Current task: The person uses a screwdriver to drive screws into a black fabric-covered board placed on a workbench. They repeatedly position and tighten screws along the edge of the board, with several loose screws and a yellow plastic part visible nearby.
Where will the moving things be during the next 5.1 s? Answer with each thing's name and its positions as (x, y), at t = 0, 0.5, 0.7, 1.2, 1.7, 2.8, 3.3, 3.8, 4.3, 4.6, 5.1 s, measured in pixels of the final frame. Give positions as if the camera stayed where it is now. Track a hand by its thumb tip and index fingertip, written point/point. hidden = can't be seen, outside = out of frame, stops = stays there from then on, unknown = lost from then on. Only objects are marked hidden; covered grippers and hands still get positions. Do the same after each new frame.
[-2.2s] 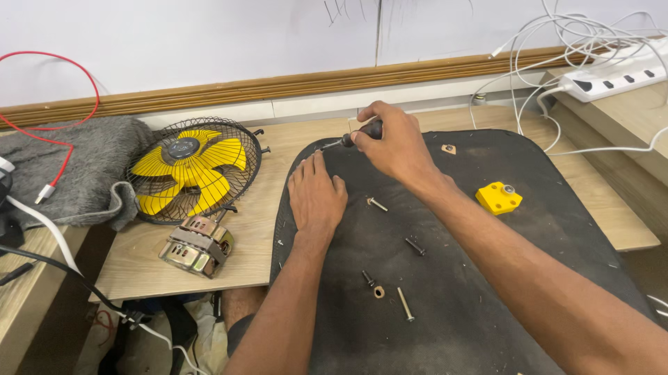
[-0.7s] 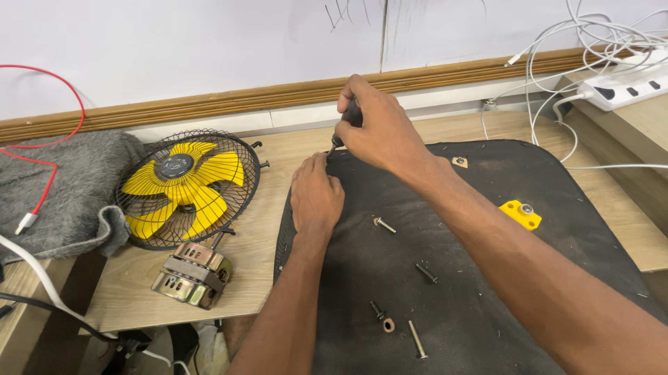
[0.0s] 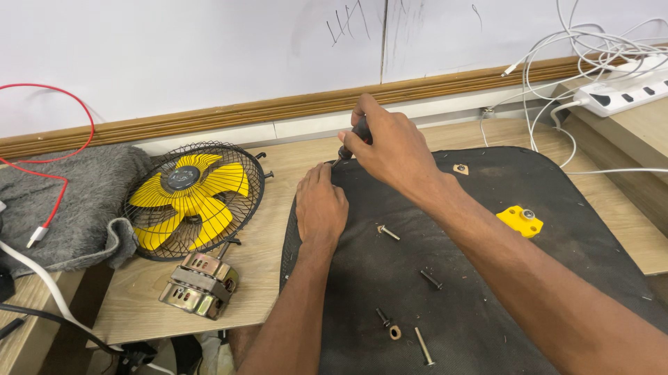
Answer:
right hand: (346, 137)/(361, 129) (358, 137)/(373, 129) (356, 149)/(357, 124) (347, 145)/(356, 130) (346, 147)/(352, 131) (344, 149)/(353, 137) (350, 135)/(357, 134) (350, 136)/(367, 129) (344, 148)/(356, 141) (356, 137)/(375, 133) (359, 139)/(368, 128)

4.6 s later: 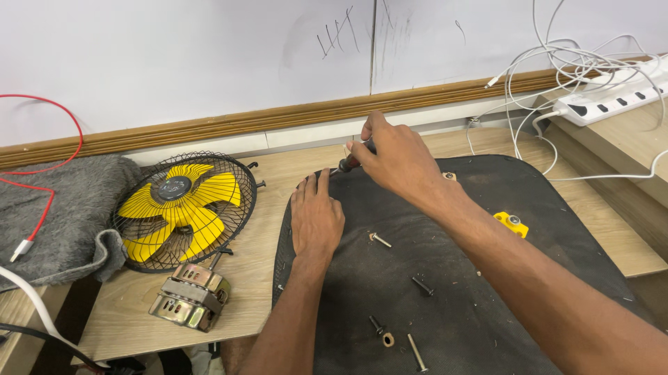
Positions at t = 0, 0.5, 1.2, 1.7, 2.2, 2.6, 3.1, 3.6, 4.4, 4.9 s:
black and red screwdriver: (352, 158) (352, 153) (349, 155) (349, 164) (344, 149) (349, 151) (347, 154) (351, 157) (337, 147) (342, 158)
right hand: (351, 143)/(369, 139) (353, 145)/(363, 135) (350, 157)/(353, 141) (363, 169)/(353, 153) (344, 159)/(343, 143) (345, 147)/(356, 134) (344, 151)/(353, 140) (345, 148)/(356, 144) (331, 145)/(339, 129) (340, 150)/(347, 142)

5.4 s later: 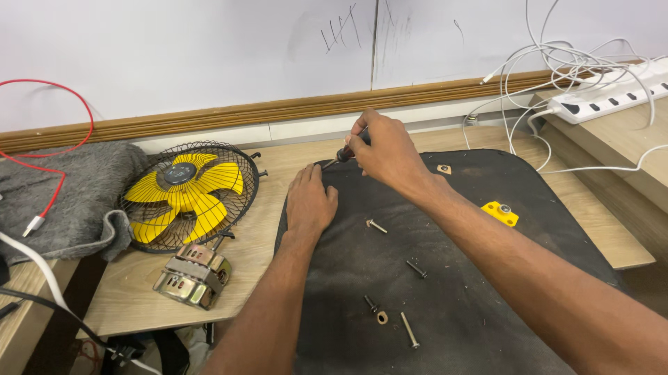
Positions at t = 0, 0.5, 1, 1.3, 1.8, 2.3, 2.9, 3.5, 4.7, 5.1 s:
black and red screwdriver: (350, 149) (339, 177) (335, 192) (338, 190) (348, 184) (348, 183) (351, 169) (351, 205) (355, 180) (357, 178)
black fabric-covered board: (443, 279) (443, 279) (443, 279) (443, 279) (443, 279) (443, 279) (450, 274) (444, 281) (449, 257) (451, 260)
left hand: (331, 188)/(314, 165) (326, 203)/(305, 183) (320, 212)/(299, 190) (322, 210)/(299, 188) (314, 176)/(296, 156) (318, 183)/(295, 163) (305, 169)/(273, 181) (315, 214)/(288, 223) (307, 190)/(284, 208) (311, 186)/(289, 186)
right hand: (349, 137)/(356, 137) (337, 160)/(344, 166) (334, 183)/(343, 184) (340, 187)/(348, 183) (357, 204)/(362, 180) (356, 204)/(362, 186) (360, 189)/(369, 169) (357, 223)/(366, 210) (361, 199)/(370, 186) (362, 196)/(372, 185)

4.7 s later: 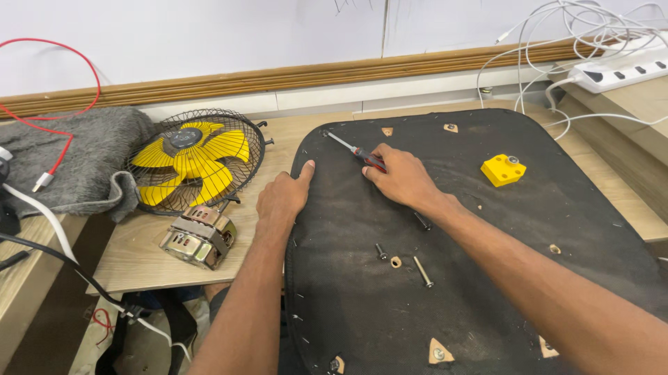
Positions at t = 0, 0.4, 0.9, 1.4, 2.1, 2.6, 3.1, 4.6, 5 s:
black and red screwdriver: (360, 153) (363, 150) (373, 131) (367, 109) (350, 102) (340, 93) stops
left hand: (311, 163)/(287, 182) (315, 158)/(293, 159) (318, 138)/(319, 120) (321, 145)/(315, 127) (324, 147)/(317, 132) (319, 148)/(328, 132) stops
right hand: (366, 171)/(376, 160) (367, 168)/(378, 158) (382, 135)/(386, 125) (368, 108)/(377, 95) (347, 98)/(359, 83) (331, 71)/(353, 70) (330, 76)/(346, 69) (329, 72)/(345, 72) (332, 69)/(348, 69)

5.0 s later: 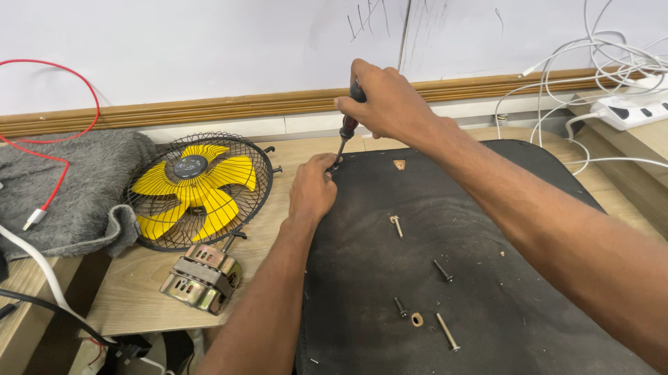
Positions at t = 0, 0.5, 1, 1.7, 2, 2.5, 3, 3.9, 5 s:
black and red screwdriver: (350, 122) (338, 109) (334, 105) (333, 113) (337, 115) (340, 121) (342, 113) (335, 138) (330, 136)
small black screw: (334, 167) (334, 151) (330, 150) (331, 156) (329, 155) (327, 157) (326, 160) (323, 164) (324, 167)
left hand: (325, 174)/(338, 158) (332, 159)/(336, 148) (327, 154)/(335, 147) (324, 165)/(335, 153) (323, 166)/(328, 146) (322, 163)/(325, 146) (333, 166)/(325, 145) (338, 175)/(306, 166) (336, 175)/(317, 158)
right hand: (342, 101)/(359, 100) (327, 93)/(346, 82) (321, 92)/(344, 78) (321, 98)/(345, 90) (325, 98)/(348, 92) (327, 102)/(350, 98) (325, 91)/(354, 98) (329, 118)/(346, 117) (321, 120)/(338, 115)

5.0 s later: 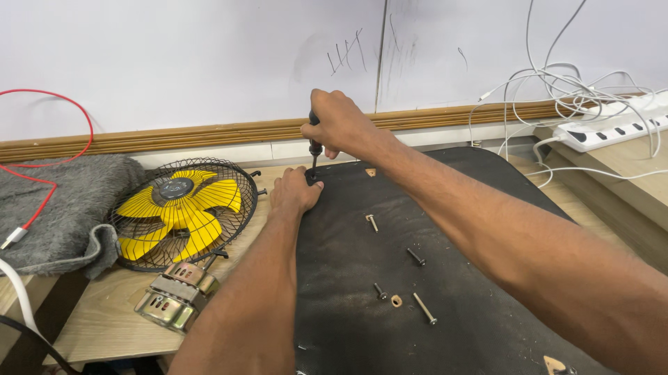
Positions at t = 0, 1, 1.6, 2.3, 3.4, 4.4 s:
black and red screwdriver: (315, 142) (318, 138) (329, 138) stops
left hand: (323, 185)/(305, 171) (315, 186)/(303, 170) (315, 172)/(310, 158) (307, 193)/(311, 161) stops
right hand: (307, 127)/(322, 123) (296, 85)/(311, 117) (314, 109)/(321, 127) (321, 120)/(336, 114) (315, 130)/(334, 119) (324, 127)/(339, 123)

